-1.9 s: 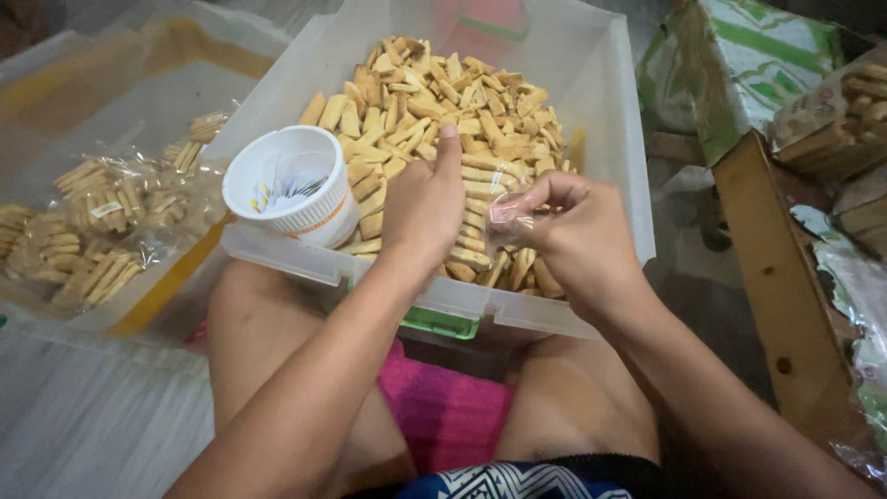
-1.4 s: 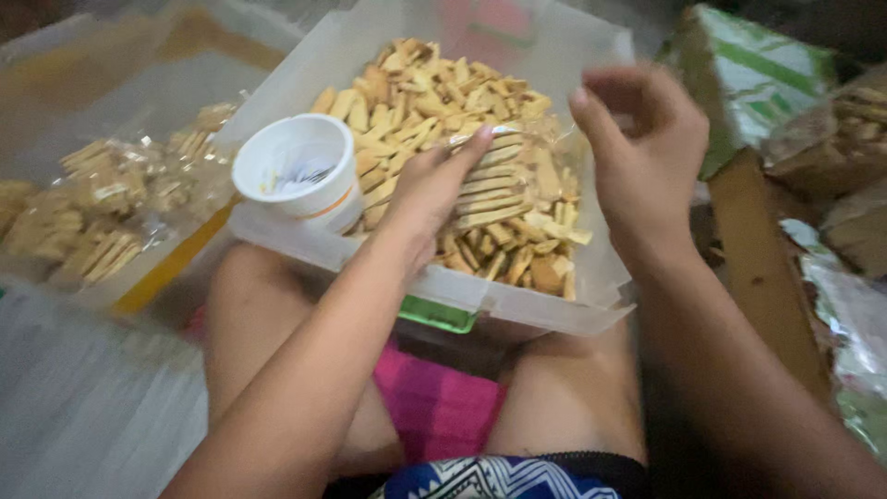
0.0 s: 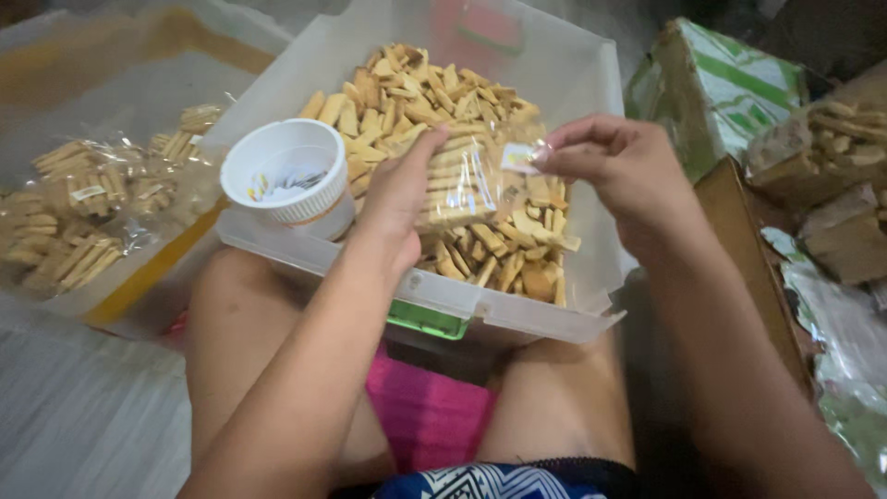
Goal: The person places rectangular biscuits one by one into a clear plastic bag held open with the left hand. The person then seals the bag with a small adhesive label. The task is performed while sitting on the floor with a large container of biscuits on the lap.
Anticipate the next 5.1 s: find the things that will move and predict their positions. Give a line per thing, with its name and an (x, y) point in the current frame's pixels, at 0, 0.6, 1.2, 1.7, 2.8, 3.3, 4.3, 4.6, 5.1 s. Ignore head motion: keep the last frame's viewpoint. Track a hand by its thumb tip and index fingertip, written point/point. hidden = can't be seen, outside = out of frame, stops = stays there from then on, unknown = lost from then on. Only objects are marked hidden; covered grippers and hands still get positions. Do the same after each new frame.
clear bag packed with biscuits: (466, 176) (465, 190) (470, 175) (536, 228) hidden hidden hidden hidden hidden
small white printed label: (521, 158) (481, 167) (463, 150) (516, 232) hidden hidden hidden hidden hidden
left hand: (442, 128)/(457, 140) (456, 133)/(474, 147) (449, 119)/(468, 136) (547, 175)/(558, 163) unknown
right hand: (548, 162)/(546, 148) (511, 176)/(515, 154) (511, 165)/(505, 162) (560, 146)/(546, 131) unknown

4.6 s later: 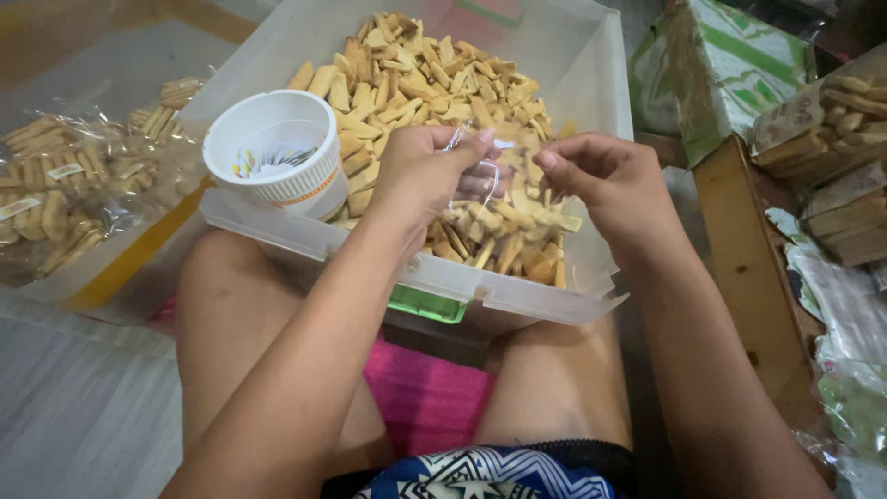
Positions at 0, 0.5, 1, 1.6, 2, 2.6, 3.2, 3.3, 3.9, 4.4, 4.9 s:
clear plastic bag: (499, 180) (510, 170) (517, 187) (496, 203) (480, 215) (479, 224) (536, 170) (547, 149) (530, 135) (479, 99) (476, 101)
left hand: (491, 132)/(498, 150) (469, 130)/(464, 124) (518, 164)/(519, 168) (497, 165)/(494, 169) (485, 182)/(487, 166) (495, 167)/(498, 174) (527, 163)/(468, 121) (515, 159)/(457, 131) (499, 140)/(501, 160) (452, 108)/(460, 122) (447, 107)/(454, 121)
right hand: (547, 164)/(542, 166) (574, 178)/(575, 157) (548, 163)/(545, 149) (534, 179)/(532, 157) (510, 199)/(513, 164) (512, 236)/(510, 223) (553, 168)/(546, 172) (575, 153)/(565, 158) (578, 151)/(559, 151) (498, 226)/(495, 173) (514, 187)/(515, 177)

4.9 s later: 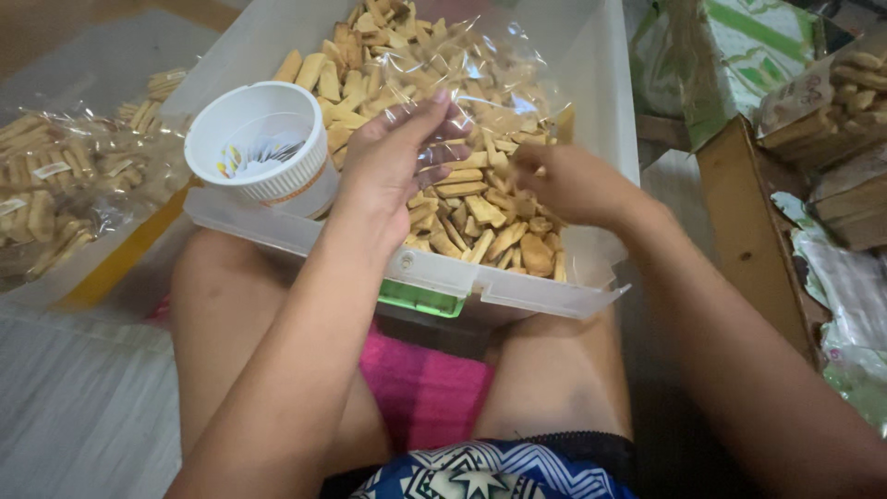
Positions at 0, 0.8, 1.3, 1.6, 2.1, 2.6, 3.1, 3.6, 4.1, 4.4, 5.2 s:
clear plastic bag: (471, 90) (512, 95) (462, 60) (438, 95) (460, 87) (495, 86) (530, 113) (535, 131) (530, 149) (534, 139) (548, 118)
short browned biscuit: hidden (630, 94) (528, 182) hidden hidden hidden hidden hidden hidden hidden hidden
rectangular biscuit: hidden hidden hidden hidden (583, 58) (567, 104) (562, 152) (531, 160) (511, 189) (508, 184) (527, 178)
left hand: (440, 98)/(449, 112) (471, 114)/(481, 126) (454, 109)/(455, 111) (460, 114)/(466, 124) (475, 113)/(480, 139) (499, 139)/(499, 139) (514, 163)/(523, 162) (521, 176)/(533, 166) (517, 171)/(523, 174) (517, 158)/(523, 164) (506, 165)/(516, 151)
right hand: (513, 179)/(514, 168) (662, 102)/(638, 100) (523, 214)/(528, 194) (517, 223)/(525, 212) (616, 67)/(596, 74) (612, 99)/(589, 95) (594, 152)/(586, 134) (559, 170)/(551, 151) (541, 194)/(524, 170) (550, 188)/(531, 167) (567, 176)/(543, 166)

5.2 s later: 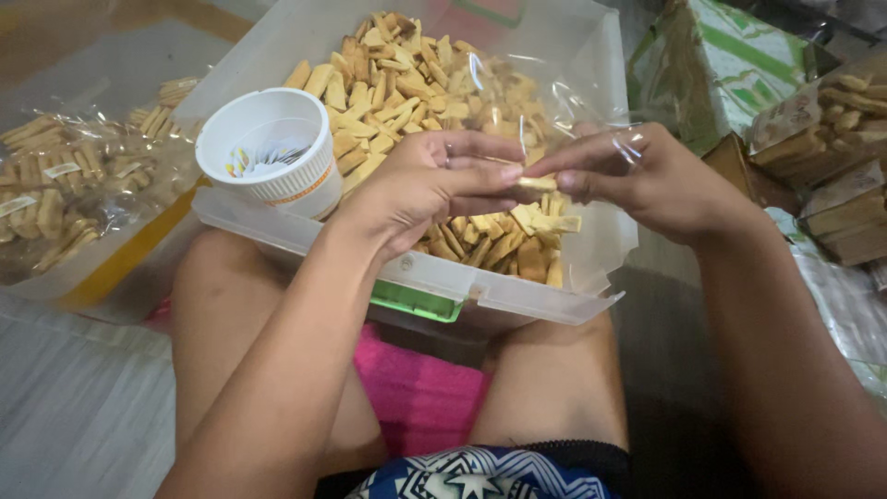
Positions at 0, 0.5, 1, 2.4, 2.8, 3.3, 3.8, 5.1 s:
clear plastic bag: (547, 125) (508, 84) (504, 80) (519, 119) (537, 126) (482, 94) (490, 94) (554, 133)
rectangular biscuit: (527, 183) (505, 142) (496, 130) (503, 173) (504, 172) (471, 152) (473, 153) (504, 183)
rectangular biscuit: (531, 259) (528, 256) (590, 118) (503, 148) (501, 151) (471, 139) (473, 140) (504, 168)
rectangular biscuit: hidden hidden hidden hidden hidden hidden (588, 107) (550, 137)
left hand: (506, 169)/(517, 157) (486, 137)/(492, 120) (473, 124)/(479, 113) (498, 151)/(520, 141) (500, 154)/(520, 148) (467, 125)/(479, 127) (467, 122)/(481, 124) (502, 156)/(511, 145)
right hand: (565, 181)/(542, 171) (533, 266)/(542, 245) (619, 116)/(609, 110) (544, 164)/(540, 140) (542, 172)/(538, 147) (549, 178)/(534, 162) (592, 130)/(592, 114) (580, 163)/(603, 130)

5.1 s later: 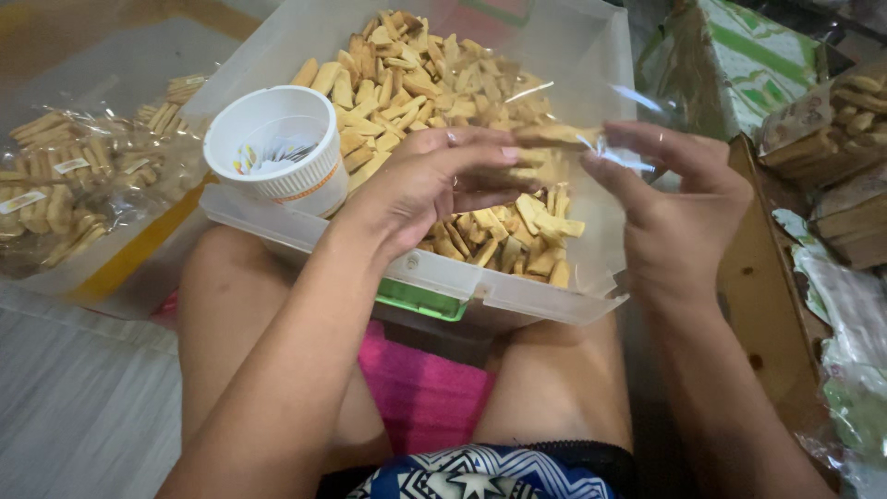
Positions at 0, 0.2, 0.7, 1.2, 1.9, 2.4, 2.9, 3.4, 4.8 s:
clear plastic bag: (561, 132) (547, 138) (574, 88) (607, 76) (520, 99) (500, 117) (501, 115) (511, 147) (485, 120)
rectangular biscuit: (510, 182) (518, 198) (540, 152) (559, 146) (477, 150) (468, 168) (463, 168) (477, 182) (459, 164)
rectangular biscuit: (510, 166) (518, 184) (540, 133) (563, 128) (476, 136) (465, 154) (462, 156) (480, 163) (457, 148)
rectangular biscuit: (557, 136) (526, 141) (572, 58) (611, 26) (495, 58) (485, 79) (482, 79) (493, 108) hidden
rectangular biscuit: hidden hidden hidden hidden hidden hidden (619, 115) (504, 136) hidden
left hand: (509, 154)/(517, 143) (523, 171)/(532, 145) (540, 86)/(550, 112) (570, 30)/(578, 55) (483, 64)/(488, 72) (458, 84)/(463, 92) (453, 88)/(458, 93) (481, 111)/(488, 114) (451, 89)/(454, 93)
right hand: (588, 162)/(611, 129) (567, 150)/(586, 125) (606, 85)/(636, 66) (629, 68)/(670, 48) (617, 112)/(611, 99) (498, 215)/(496, 193) (648, 135)/(641, 122) (522, 179)/(518, 146) (558, 157)/(549, 145)

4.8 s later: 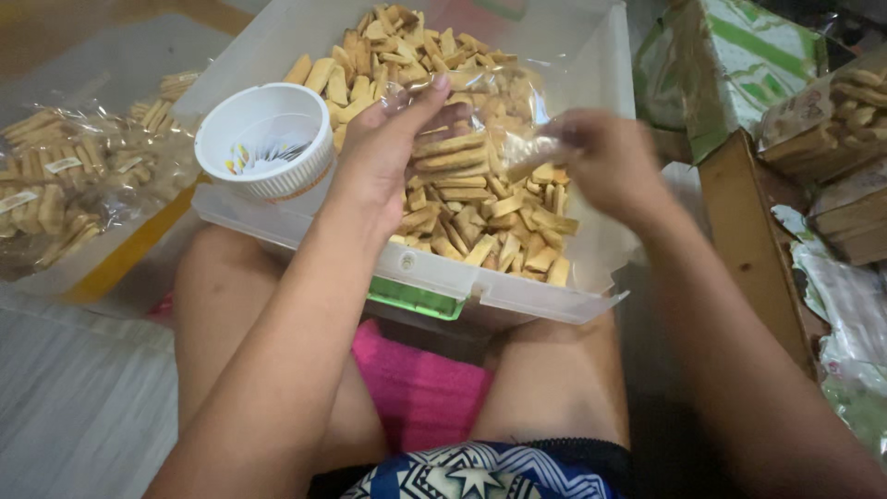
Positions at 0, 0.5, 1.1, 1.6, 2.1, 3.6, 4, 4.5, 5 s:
clear plastic bag: (478, 118) (493, 134) (491, 135) (492, 140) (494, 143) (486, 114) stops
rectangular biscuit: (453, 162) (463, 175) (459, 172) (471, 178) (468, 181) (453, 158) stops
rectangular biscuit: (450, 146) (460, 160) (457, 156) (470, 164) (468, 167) (451, 144) stops
rectangular biscuit: (534, 161) (557, 128) (510, 124) (484, 146) (472, 150) (453, 129) stops
rectangular biscuit: hidden hidden hidden hidden (481, 255) (481, 255) (481, 255) (481, 260) (605, 120)
left hand: (443, 87)/(446, 91) (455, 98)/(461, 102) (453, 94)/(460, 103) (466, 102)/(474, 110) (466, 105)/(478, 116) (438, 87)/(441, 87) (440, 88)/(445, 92) (438, 85)/(444, 91) (432, 86)/(440, 91)
right hand: (554, 154)/(544, 141) (597, 139)/(601, 115) (558, 138)/(564, 114) (531, 158)/(531, 128) (519, 159)/(523, 136) (487, 233)/(449, 224) (482, 230)/(468, 213) (495, 272)/(486, 260) (614, 116)/(605, 115)

